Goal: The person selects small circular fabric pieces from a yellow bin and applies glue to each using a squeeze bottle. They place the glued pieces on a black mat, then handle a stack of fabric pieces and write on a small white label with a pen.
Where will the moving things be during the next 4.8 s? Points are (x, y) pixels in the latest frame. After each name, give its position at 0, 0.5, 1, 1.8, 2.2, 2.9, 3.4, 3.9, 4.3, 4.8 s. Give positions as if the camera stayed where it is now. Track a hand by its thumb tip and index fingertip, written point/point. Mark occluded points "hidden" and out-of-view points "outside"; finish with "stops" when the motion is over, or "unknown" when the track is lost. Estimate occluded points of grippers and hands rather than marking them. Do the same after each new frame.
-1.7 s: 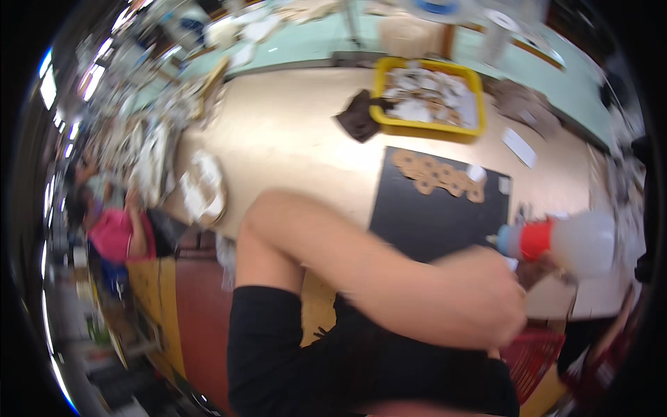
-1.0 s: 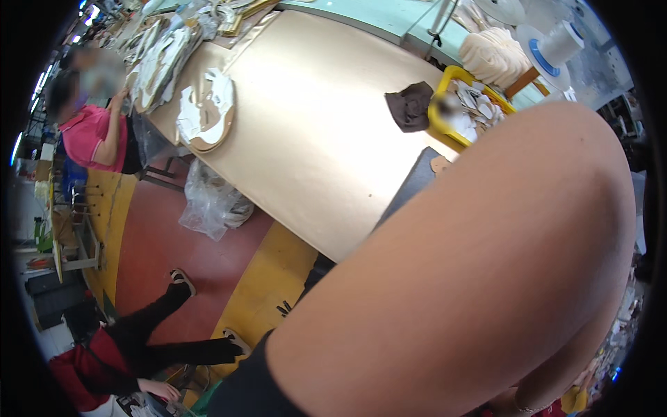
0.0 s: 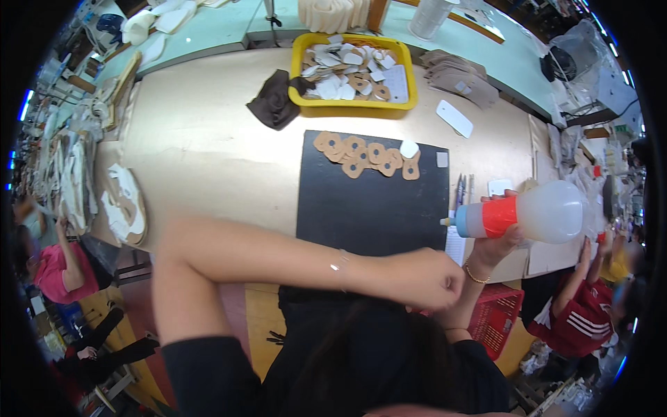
glue squeeze bottle with red band: (526, 215) (509, 206) (478, 218) (479, 228) (489, 218) (491, 208) (497, 217) (485, 220) (483, 229) (493, 219)
small tan fabric piece with hole: hidden (367, 203) (385, 218) (387, 215) (384, 203) (334, 144) stops
small tan fabric piece with hole: hidden hidden hidden hidden hidden (317, 164) (382, 198) (391, 212) (388, 206) (383, 197)
left hand: (439, 299)/(444, 302) (369, 207)/(362, 188) (385, 214)/(386, 212) (384, 212)/(385, 208) (377, 199)/(377, 199) (316, 164)/(313, 146) (374, 198)/(376, 190) (388, 206)/(386, 202) (384, 199)/(378, 202) (375, 189)/(369, 192)
right hand: (521, 231)/(515, 191) (501, 228)/(491, 177) (439, 242)/(450, 181) (444, 257)/(452, 195) (469, 247)/(463, 193) (480, 232)/(474, 187) (469, 239)/(476, 177) (440, 240)/(460, 176) (443, 259)/(456, 190) (471, 250)/(463, 191)

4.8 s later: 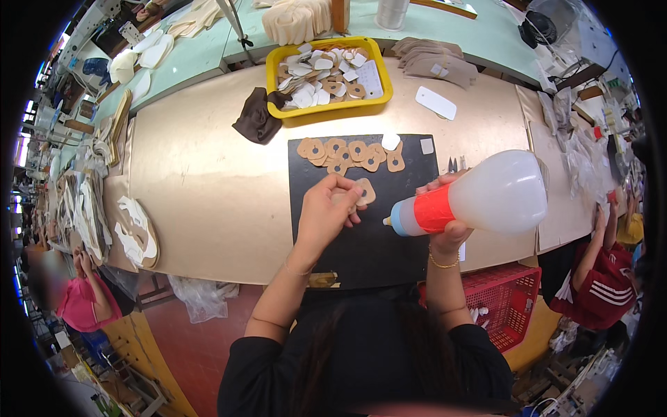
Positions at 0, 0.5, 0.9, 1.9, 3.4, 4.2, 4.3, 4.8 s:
glue squeeze bottle with red band: (477, 197) (480, 191) (479, 197) (469, 208) (485, 201) (482, 215) (491, 215) (477, 210)
small tan fabric piece with hole: (364, 192) (336, 150) stops
small tan fabric piece with hole: hidden (300, 158) (349, 188) (364, 190) (362, 166) stops
small tan fabric piece with hole: hidden hidden hidden hidden (365, 191) (384, 202) (383, 199) (382, 196)
left hand: (359, 186)/(355, 190) (306, 152)/(297, 145) (350, 180)/(348, 178) (362, 183)/(358, 186) (367, 190)/(362, 167) (380, 193)/(377, 193) stops
right hand: (453, 233)/(444, 173) (459, 226)/(451, 171) (447, 225)/(450, 156) (436, 238)/(438, 170) (465, 228)/(458, 166) (443, 234)/(458, 168) (458, 239)/(466, 171) (450, 242)/(444, 178)

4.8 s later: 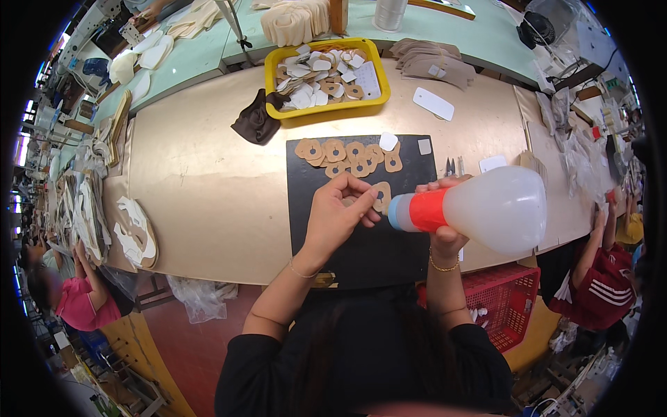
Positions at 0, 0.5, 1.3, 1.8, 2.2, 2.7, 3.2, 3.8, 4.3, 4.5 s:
glue squeeze bottle with red band: (474, 210) (486, 199) (491, 190) (492, 185) (495, 187) (491, 203) (473, 208) (470, 210) (485, 194) (488, 191)
small tan fabric piece with hole: (379, 196) (377, 174) (382, 167) stops
small tan fabric piece with white backing: hidden hidden (352, 204) (367, 206) (365, 205) (368, 204) (375, 210) (375, 200) (351, 183) (350, 170)
left hand: (376, 190)/(371, 191) (375, 175)/(372, 170) (354, 209)/(346, 159) (365, 213)/(364, 181) (361, 204)/(361, 201) (371, 204)/(368, 197) (376, 208)/(375, 203) (374, 200)/(372, 195) (354, 181)/(344, 175) (351, 182)/(324, 160)
right hand: (447, 241)/(441, 177) (471, 232)/(460, 179) (477, 224)/(462, 172) (483, 217)/(463, 170) (492, 214)/(469, 170) (471, 231)/(460, 168) (434, 237)/(441, 170) (430, 251)/(433, 181) (472, 226)/(461, 174) (482, 219)/(462, 173)

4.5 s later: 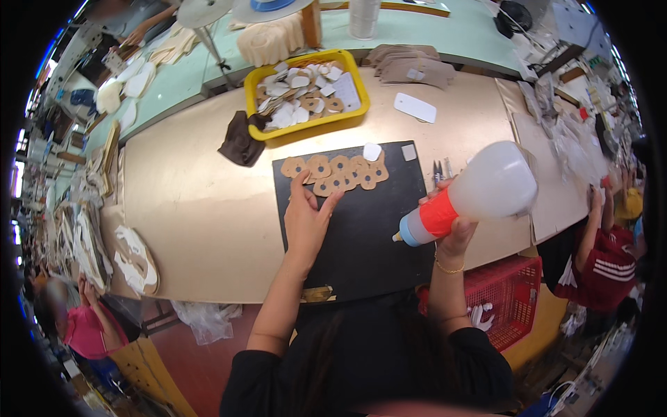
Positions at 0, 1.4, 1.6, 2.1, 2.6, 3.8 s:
glue squeeze bottle with red band: (473, 193) (472, 113) stops
small grey square patch: (409, 152) (409, 153) (410, 153) (418, 149) (502, 84) hidden
left hand: (339, 196)/(310, 176) (382, 244)/(393, 233) stops
right hand: (469, 222)/(447, 176) (409, 158)/(411, 140) (409, 163)/(413, 150) (418, 147)/(421, 142) (506, 82)/(509, 84) (422, 82)/(416, 57)

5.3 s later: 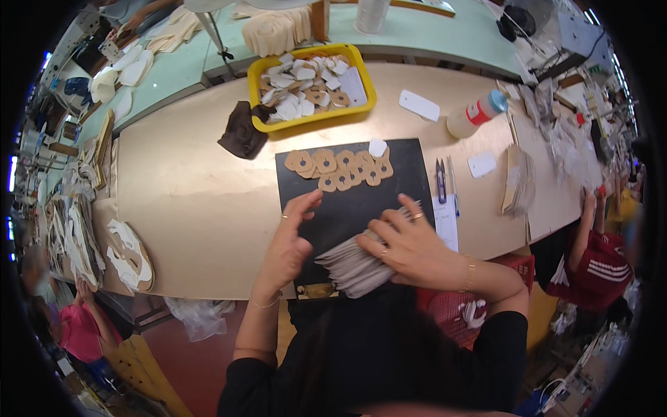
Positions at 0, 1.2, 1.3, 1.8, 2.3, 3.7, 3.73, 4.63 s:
taupe fabric bundle with white tag: (370, 261) (344, 259) (312, 245) (206, 202) (200, 193) (322, 246) (320, 244) (314, 233)
thick taupe fabric bundle: (356, 253) (340, 232) (309, 214) (184, 199) stops
yellow rubber band: hidden (443, 220) (428, 193) (413, 150) stops
clear and blue pen: (453, 186) (453, 186) (453, 186) (453, 186) (453, 186) (453, 186) (453, 186) (425, 190)
left hand: (324, 244)/(318, 194) (333, 292)/(298, 216) (311, 274)/(260, 210) (208, 211)/(166, 193) (218, 211)/(191, 196) (302, 248)/(302, 229) (300, 247)/(300, 227) (286, 119)/(279, 106)
right hand: (396, 272)/(363, 235) (449, 202)/(447, 207) (435, 189)/(437, 187) (407, 181)/(411, 162) (397, 193)/(399, 173) (446, 184)/(450, 180) (456, 180)/(461, 176) (414, 187)/(417, 187)

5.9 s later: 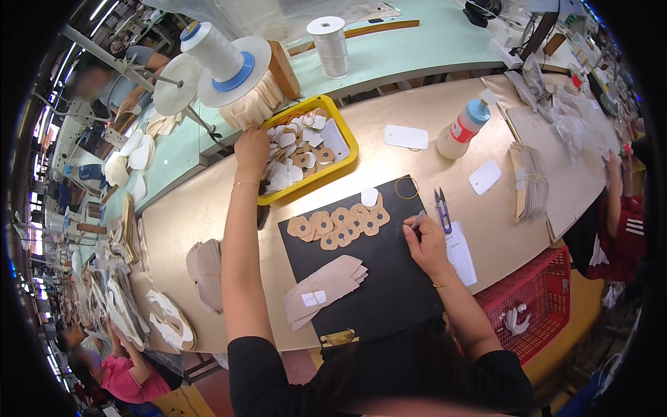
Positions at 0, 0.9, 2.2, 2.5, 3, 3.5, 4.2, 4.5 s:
clear and blue pen: (419, 220) (415, 216) (415, 213) (415, 210) (427, 210) (427, 233) (422, 242) (421, 248)
small white label: hidden hidden hidden (241, 142) (398, 280) (401, 268) stops
left hand: (265, 137)/(263, 137) (245, 129)/(240, 130) (250, 139)/(251, 135) (248, 137)/(247, 131) (395, 291)/(396, 287) (405, 288)/(403, 274) (411, 294)/(405, 273) (411, 294)/(405, 272)
right hand: (406, 226)/(412, 227) (404, 224)/(410, 224) (405, 224)/(410, 223) (405, 223)/(409, 218) (417, 217)/(436, 188) (429, 227)/(416, 215) (389, 256)/(410, 257) (391, 253)/(408, 256)

